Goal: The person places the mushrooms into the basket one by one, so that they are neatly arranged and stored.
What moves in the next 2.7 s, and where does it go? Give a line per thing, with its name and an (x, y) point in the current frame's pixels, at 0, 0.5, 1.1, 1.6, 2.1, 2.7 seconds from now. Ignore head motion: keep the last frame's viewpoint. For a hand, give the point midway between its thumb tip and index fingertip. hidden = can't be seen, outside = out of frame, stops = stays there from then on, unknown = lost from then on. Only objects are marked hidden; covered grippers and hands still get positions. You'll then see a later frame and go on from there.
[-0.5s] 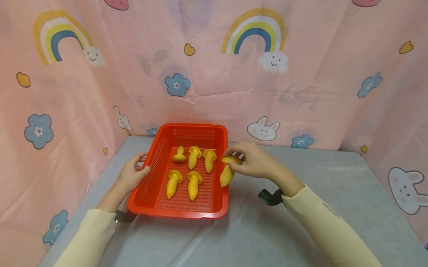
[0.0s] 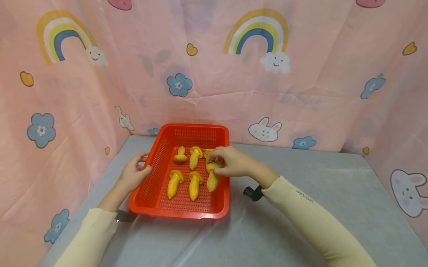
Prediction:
yellow toy mushroom: (213, 177) (211, 185) (211, 188) stops
right hand: (217, 167) (213, 175) (212, 178) stops

